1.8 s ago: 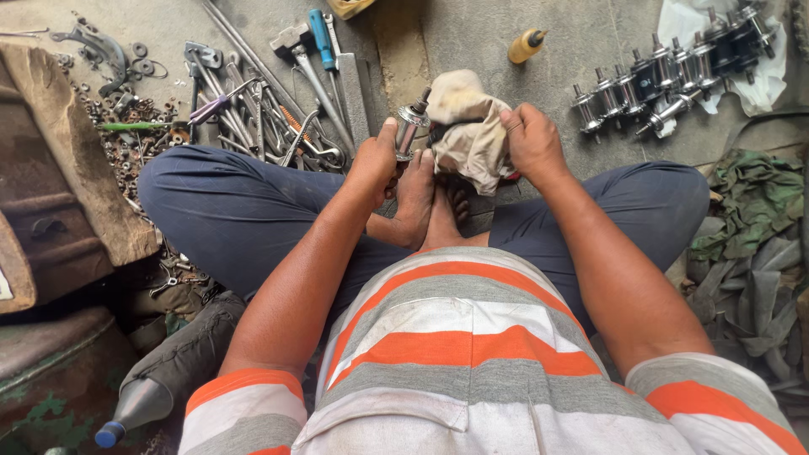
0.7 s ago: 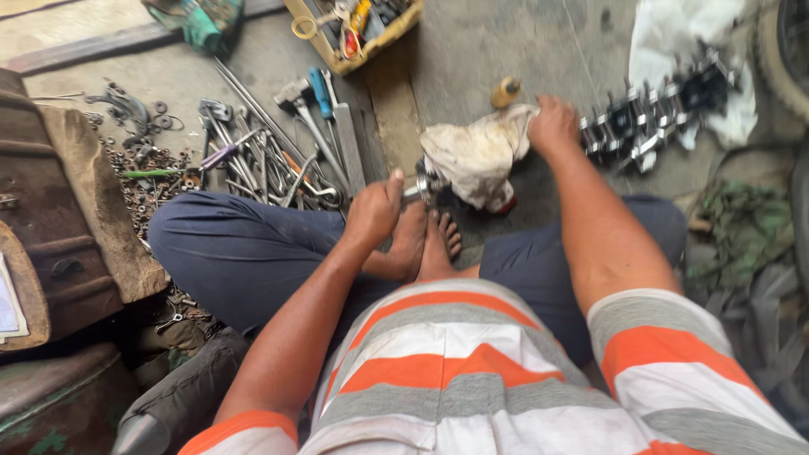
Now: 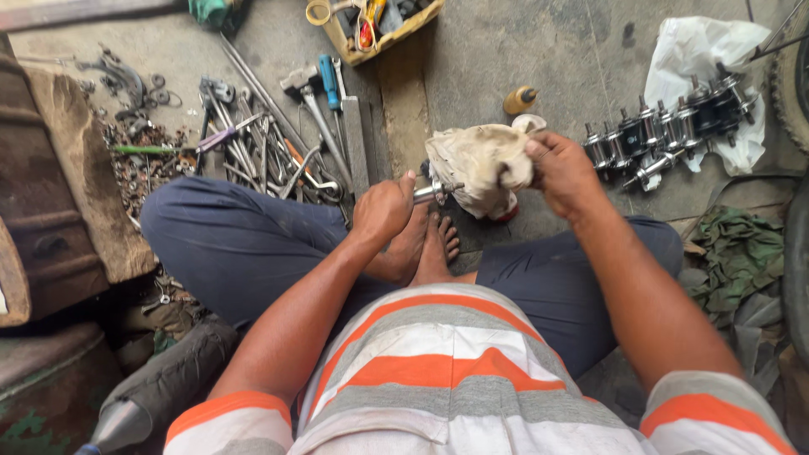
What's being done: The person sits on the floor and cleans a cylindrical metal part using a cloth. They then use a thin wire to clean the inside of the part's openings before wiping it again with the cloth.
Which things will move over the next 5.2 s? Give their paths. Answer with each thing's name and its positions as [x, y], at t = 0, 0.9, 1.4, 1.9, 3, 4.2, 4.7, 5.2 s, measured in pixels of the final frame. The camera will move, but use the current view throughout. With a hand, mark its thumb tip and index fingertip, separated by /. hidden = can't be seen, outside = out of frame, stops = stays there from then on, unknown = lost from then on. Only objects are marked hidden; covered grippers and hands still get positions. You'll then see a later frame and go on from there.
dirty beige cloth rag: [483, 164] [443, 167] [454, 174] [441, 175] [436, 166] [437, 168] [437, 173] [452, 172]
left hand: [409, 173]/[399, 199] [418, 176]/[411, 192] [412, 167]/[395, 187] [419, 172]/[403, 187] [423, 168]/[406, 185] stops
right hand: [531, 145]/[524, 146] [452, 205]/[457, 201] [491, 180]/[487, 172] [453, 202]/[459, 195] [461, 187]/[460, 178] [469, 173]/[471, 179] [452, 194]/[457, 183] [484, 161]/[489, 162]

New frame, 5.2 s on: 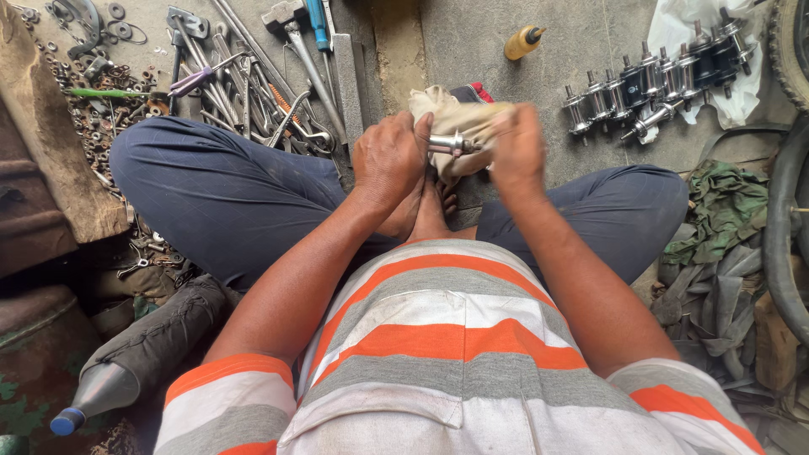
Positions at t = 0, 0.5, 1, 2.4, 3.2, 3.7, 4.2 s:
chrome bicycle wheel hub: [440, 144] [444, 146] [442, 146] [451, 159] [448, 165] [451, 167] [455, 162]
left hand: [430, 118]/[408, 139] [431, 121]/[410, 141] [427, 118]/[416, 144] [436, 131]/[418, 156] [433, 138]/[414, 166] [442, 138]/[413, 160] [446, 129]/[435, 150]
right hand: [496, 114]/[499, 116] [471, 137]/[468, 123] [473, 149]/[473, 117] [475, 164]/[479, 155] [474, 172]/[477, 158] [481, 177]/[485, 152] [487, 179]/[488, 155]

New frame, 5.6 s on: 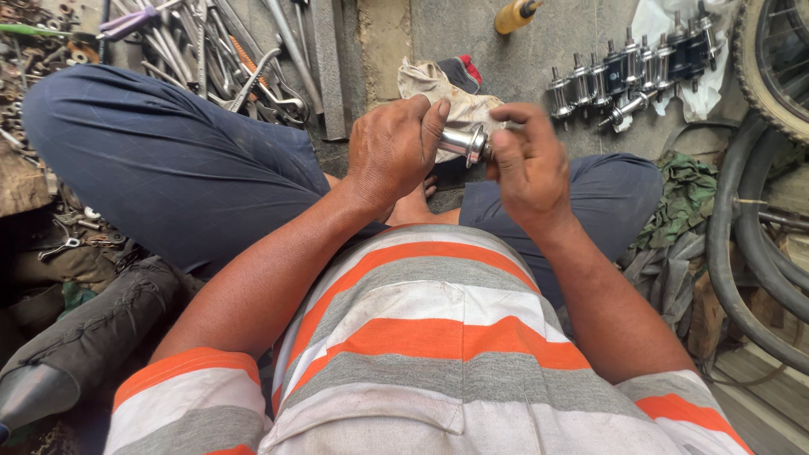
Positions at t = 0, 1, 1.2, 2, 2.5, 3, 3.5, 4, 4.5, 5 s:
chrome bicycle wheel hub: [455, 142] [450, 138] [451, 140] [450, 139] [443, 145] [445, 153] [445, 153] [447, 152] [443, 155] [458, 150]
left hand: [445, 105]/[421, 134] [441, 104]/[419, 132] [443, 104]/[421, 132] [439, 106]/[419, 130] [434, 114]/[417, 151] [434, 120]/[415, 149] [438, 117]/[422, 140] [436, 114]/[423, 134] [438, 118]/[420, 134] [424, 104]/[417, 112]
right hand: [496, 138]/[498, 116] [489, 135]/[493, 107] [490, 132]/[487, 107] [480, 147]/[489, 116] [481, 161]/[484, 135] [481, 170]/[490, 153] [474, 154]/[484, 160] [477, 164]/[488, 156] [466, 168]/[476, 164] [468, 163]/[459, 148]

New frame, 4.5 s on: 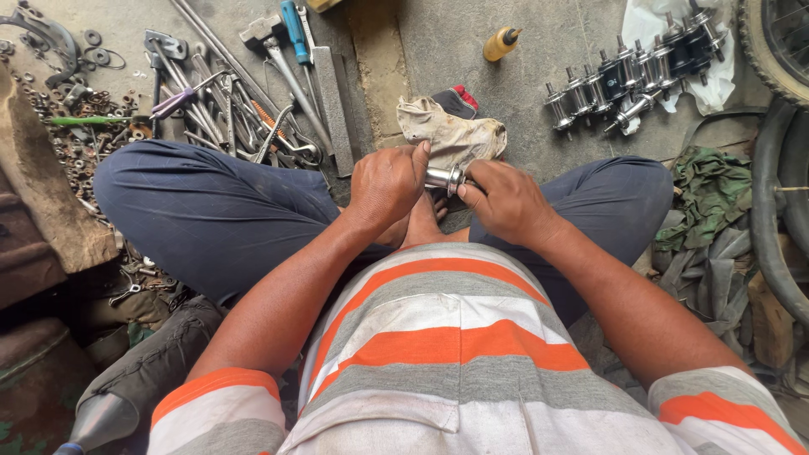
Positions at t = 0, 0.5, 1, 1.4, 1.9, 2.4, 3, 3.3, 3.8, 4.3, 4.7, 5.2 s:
chrome bicycle wheel hub: [437, 178] [453, 171] [455, 171] [457, 174] [452, 178] [455, 179] [448, 185] [447, 180] [466, 172] [489, 240] [456, 177] [450, 143]
left hand: [428, 146]/[417, 162] [414, 135]/[412, 143] [422, 141]/[415, 177] [423, 149]/[424, 172] [418, 156]/[419, 183] [424, 161]/[417, 189] [413, 180]/[411, 184] [413, 171]/[412, 185] [429, 180]/[417, 189] [457, 228]/[452, 242] [412, 171]/[413, 184] [407, 105]/[397, 154]
right hand: [459, 188]/[469, 182] [463, 182]/[455, 169] [467, 189]/[465, 167] [473, 191]/[472, 170] [462, 205]/[471, 175] [485, 179]/[477, 165] [480, 198]/[481, 181] [480, 195]/[483, 182] [500, 190]/[496, 159] [503, 267]/[515, 242] [522, 130]/[489, 130] [464, 177]/[469, 150]

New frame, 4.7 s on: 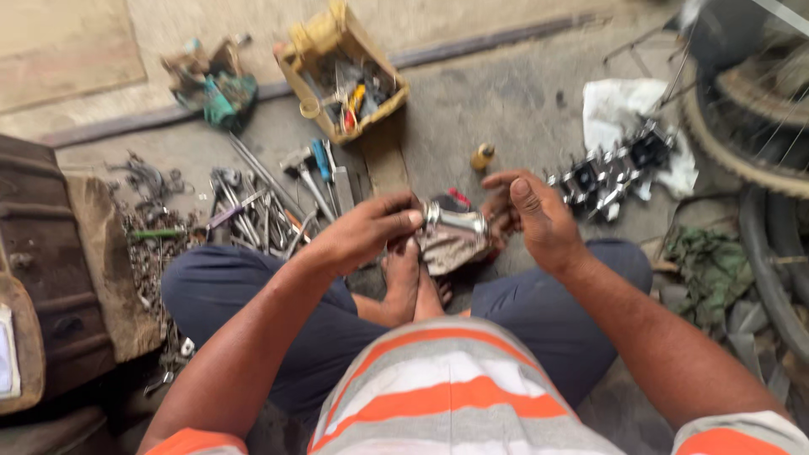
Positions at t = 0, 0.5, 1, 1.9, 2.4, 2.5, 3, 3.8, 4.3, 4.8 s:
chrome bicycle wheel hub: [456, 222] [449, 194] [459, 196] [458, 203] [457, 207] [454, 200] [455, 208] [458, 208] [460, 212] [459, 220]
left hand: [419, 218]/[420, 229] [414, 164]/[407, 204] [422, 171]/[419, 196] [412, 183]/[415, 193] [419, 185]/[418, 198] [417, 181]/[416, 199] [419, 184]/[415, 208] [419, 192]/[418, 196] [424, 195]/[419, 206] [432, 190]/[422, 212]
right hand: [511, 184]/[485, 183] [463, 223]/[463, 200] [477, 216]/[477, 210] [528, 176]/[493, 167] [491, 200]/[462, 206] [478, 224]/[472, 203] [479, 227]/[492, 180] [481, 200]/[455, 208] [489, 204]/[461, 207] [484, 215]/[464, 207]

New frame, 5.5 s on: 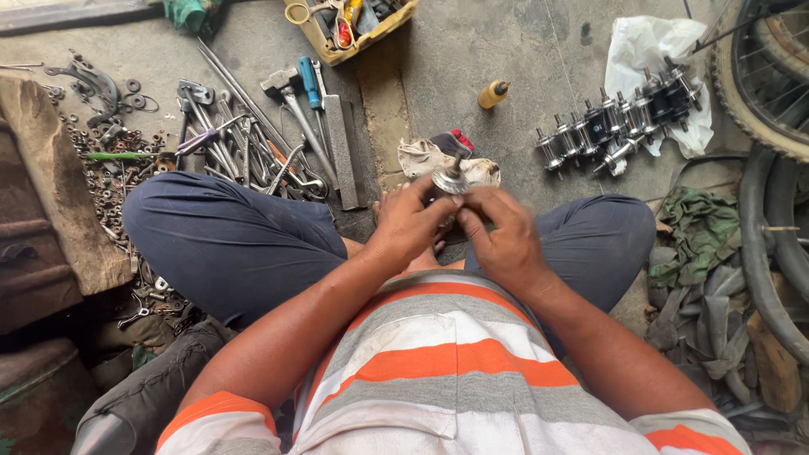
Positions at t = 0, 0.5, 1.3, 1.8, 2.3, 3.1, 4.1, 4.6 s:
chrome bicycle wheel hub: [446, 188] [440, 200] [432, 200] [431, 204] [431, 212] [435, 210] [429, 204] [432, 201]
left hand: [460, 203]/[454, 191] [449, 211]/[440, 196] [444, 210]/[438, 207] [445, 217]/[443, 212] [443, 226]/[441, 223] [450, 226]/[452, 221] [447, 210]/[451, 189] [443, 215]/[446, 195]
right hand: [465, 215]/[466, 199] [465, 199]/[459, 173] [489, 174]/[494, 166] [470, 170]/[465, 149] [461, 205]/[458, 197] [484, 180]/[490, 176] [480, 180]/[474, 160] [497, 205]/[499, 199]

